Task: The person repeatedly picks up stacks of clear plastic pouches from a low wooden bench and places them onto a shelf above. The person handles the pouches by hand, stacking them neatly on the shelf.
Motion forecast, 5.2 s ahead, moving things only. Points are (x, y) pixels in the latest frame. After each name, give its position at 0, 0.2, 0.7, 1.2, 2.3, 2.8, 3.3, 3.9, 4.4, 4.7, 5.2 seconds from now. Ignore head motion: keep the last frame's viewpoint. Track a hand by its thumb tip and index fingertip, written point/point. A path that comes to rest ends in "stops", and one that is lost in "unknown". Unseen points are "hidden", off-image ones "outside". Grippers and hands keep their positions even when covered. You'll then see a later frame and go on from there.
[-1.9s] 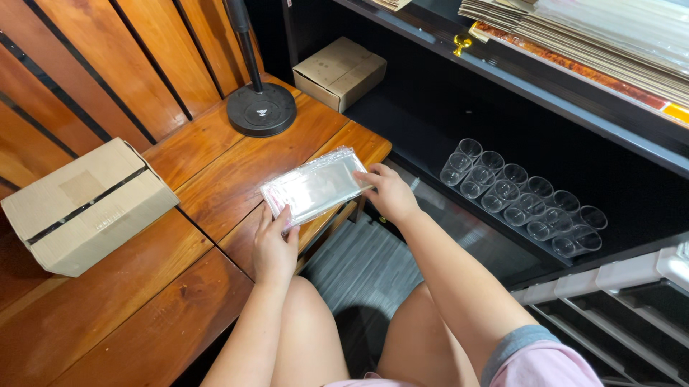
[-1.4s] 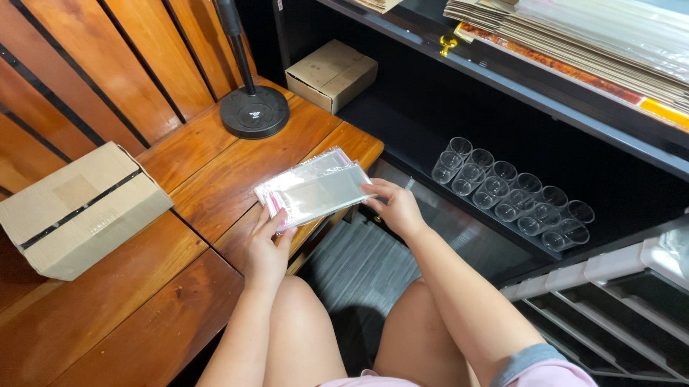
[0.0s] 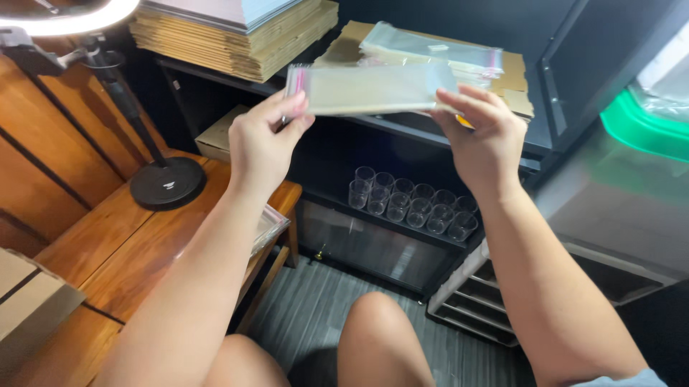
stack of clear plastic pouches with pink strip: (371, 88) (409, 47) (442, 26) (440, 39) (433, 53) stops
left hand: (313, 118)/(305, 94) (347, 70)/(340, 47) (384, 33)/(380, 16) (383, 44)/(381, 30) (336, 177)/(338, 148) (294, 291)/(298, 277) (298, 301)/(301, 293) (300, 295)/(303, 287) (295, 290)/(298, 290) stops
right hand: (437, 112)/(444, 91) (470, 75)/(481, 59) (488, 53)/(498, 41) (483, 60)/(488, 51) (395, 157)/(398, 145) (307, 273)/(306, 271) (302, 299)/(300, 297) (299, 305)/(294, 298) (296, 311)/(289, 294) stops

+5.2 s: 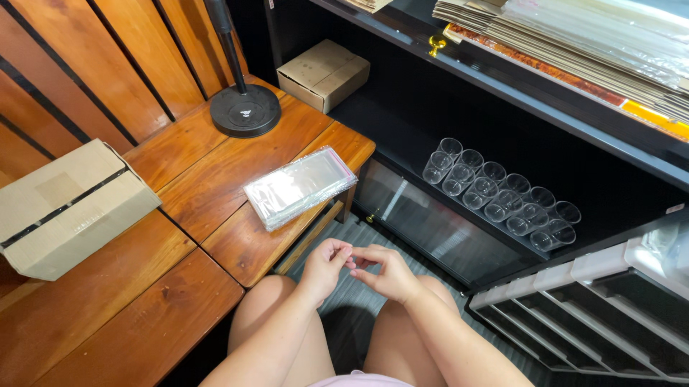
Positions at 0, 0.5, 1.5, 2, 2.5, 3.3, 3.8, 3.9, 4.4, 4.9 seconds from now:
stack of clear plastic pouches with pink strip: (300, 186) (300, 186) (295, 189) (296, 189) (294, 193) (295, 194) (293, 194) (295, 192) (358, 132) (542, 11)
left hand: (349, 248)/(352, 248) (298, 222)/(293, 218) (283, 227)/(268, 208) (278, 226)/(265, 210) (274, 224)/(261, 207) (278, 227)/(269, 209) (273, 224)/(264, 209) (272, 222)/(263, 207) (309, 169)/(303, 152) (443, 44)/(449, 16)
right hand: (349, 274)/(343, 251) (359, 223)/(355, 212) (341, 196)/(339, 182) (345, 197)/(341, 188) (345, 207)/(344, 195) (343, 205)/(343, 193) (342, 204)/(343, 192) (346, 203)/(345, 191) (421, 151)/(424, 141) (638, 69)/(659, 38)

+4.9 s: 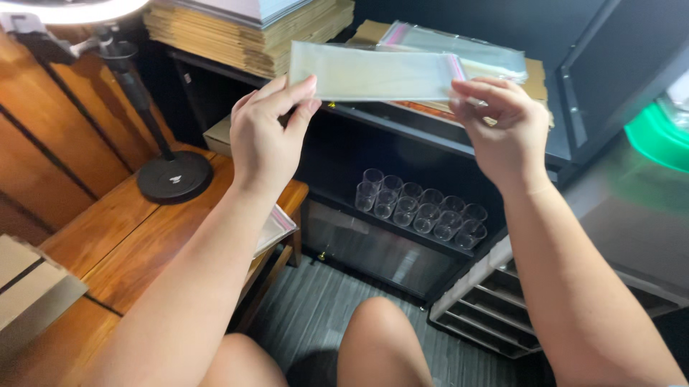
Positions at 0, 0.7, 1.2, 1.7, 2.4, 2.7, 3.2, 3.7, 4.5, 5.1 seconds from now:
stack of clear plastic pouches with pink strip: (377, 74) (465, 27) (459, 44) (456, 46) (453, 59) stops
left hand: (318, 103)/(315, 83) (402, 31)/(405, 15) (401, 44)/(405, 35) (388, 52)/(388, 25) (315, 275)/(318, 266) (299, 300)/(303, 296) (303, 304)/(306, 302) (306, 302)/(308, 306) (306, 304)/(307, 303) (303, 299)/(306, 307)
right hand: (457, 104)/(460, 83) (525, 58)/(533, 45) (510, 71)/(514, 61) (511, 73)/(525, 54) (332, 254)/(330, 252) (308, 296)/(303, 294) (301, 306)/(312, 307) (303, 300)/(310, 312) stops

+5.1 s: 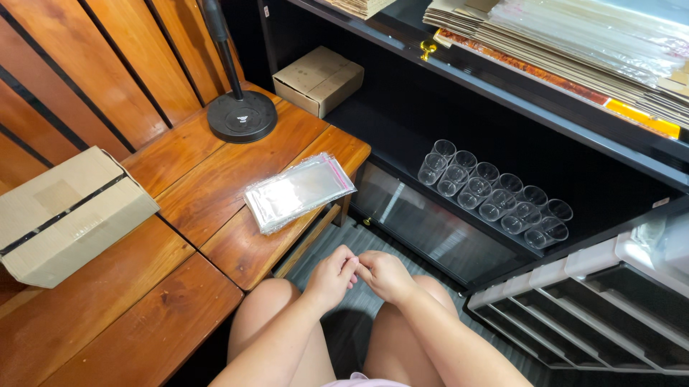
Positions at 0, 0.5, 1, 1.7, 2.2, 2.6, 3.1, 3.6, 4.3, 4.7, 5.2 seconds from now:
stack of clear plastic pouches with pink strip: (299, 191) (299, 191) (299, 191) (299, 191) (299, 191) (299, 191) (286, 189) (287, 196) (292, 204) (315, 200) (506, 65)
left hand: (353, 259)/(355, 268) (355, 258)/(354, 268) (355, 259)/(355, 268) (354, 260)/(355, 270) (320, 235)/(324, 237) (270, 231)/(255, 212) (278, 234)/(267, 211) (273, 233)/(262, 214) (270, 238)/(257, 218) (284, 222)/(268, 197) (377, 104)/(371, 70)
right hand: (351, 260)/(360, 274) (350, 261)/(360, 273) (351, 263)/(359, 270) (350, 266)/(354, 266) (363, 231)/(363, 230) (349, 207)/(347, 179) (340, 196)/(338, 185) (342, 205)/(341, 193) (345, 213)/(346, 200) (374, 199)/(376, 187) (535, 104)/(544, 92)

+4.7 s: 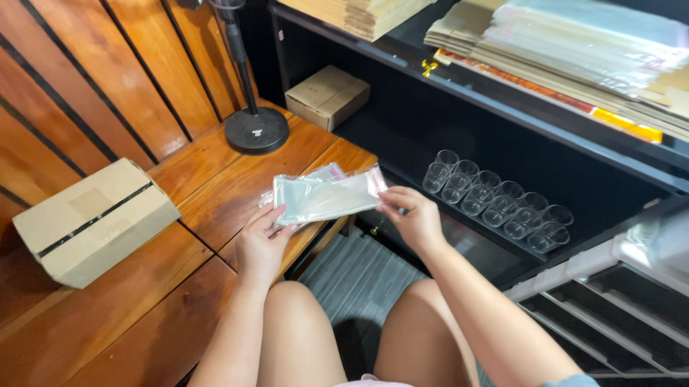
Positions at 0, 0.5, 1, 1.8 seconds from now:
stack of clear plastic pouches with pink strip: (328, 198) (447, 88) outside (607, 12)
left hand: (294, 228)/(281, 205) (380, 118)/(374, 89) outside (529, 10)/outside
right hand: (379, 206)/(380, 195) (518, 115)/(525, 105) outside (674, 46)/(687, 33)

